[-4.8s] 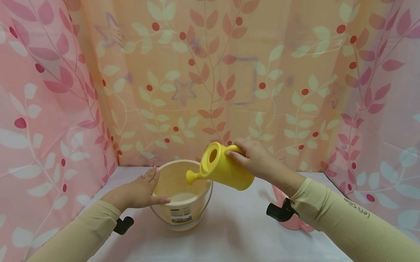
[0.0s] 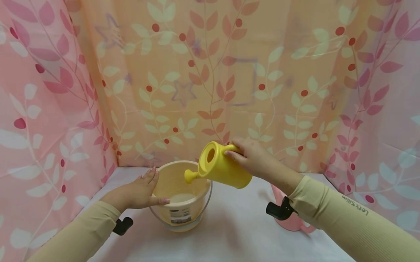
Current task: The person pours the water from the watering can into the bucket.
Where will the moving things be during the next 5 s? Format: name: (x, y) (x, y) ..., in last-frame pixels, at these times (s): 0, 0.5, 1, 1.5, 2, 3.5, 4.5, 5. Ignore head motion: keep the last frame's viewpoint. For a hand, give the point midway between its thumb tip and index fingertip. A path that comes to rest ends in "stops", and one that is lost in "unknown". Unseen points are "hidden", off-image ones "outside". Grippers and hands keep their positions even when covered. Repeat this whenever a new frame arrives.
right hand: (226, 155) (226, 156) (227, 155) (226, 156) (226, 156) (223, 158) (222, 157) (216, 159)

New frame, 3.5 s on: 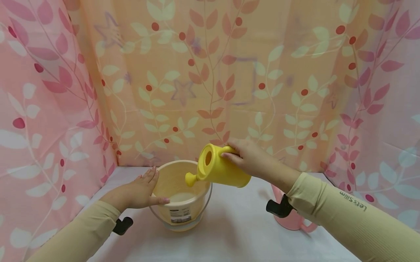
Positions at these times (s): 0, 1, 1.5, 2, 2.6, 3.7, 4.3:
yellow watering can: (224, 167) (224, 166) (220, 167) (220, 165) (219, 164) (216, 165) (215, 165)
right hand: (223, 158) (222, 157) (216, 159) (214, 155) (211, 153) (208, 159) (207, 159)

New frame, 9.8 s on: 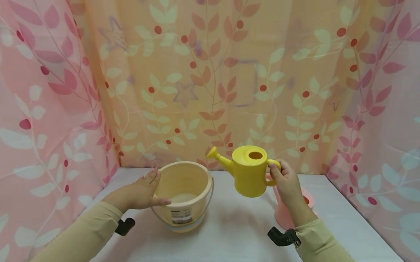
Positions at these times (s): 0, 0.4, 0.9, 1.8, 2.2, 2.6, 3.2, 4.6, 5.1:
yellow watering can: (250, 172) (252, 179) (245, 193) stops
right hand: (269, 166) (269, 179) (259, 193) (259, 198) (256, 197) (258, 194) (293, 185) (311, 221) (311, 218)

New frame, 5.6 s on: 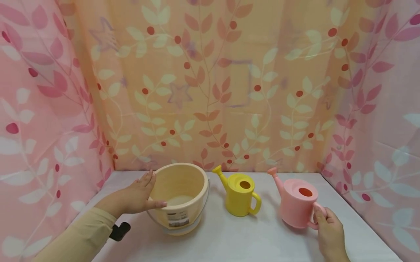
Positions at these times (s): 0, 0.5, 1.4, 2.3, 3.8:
pink watering can: (298, 204) (301, 190) (275, 162) (244, 160) (230, 167)
right hand: (316, 213) (319, 196) (294, 160) (259, 151) (238, 156)

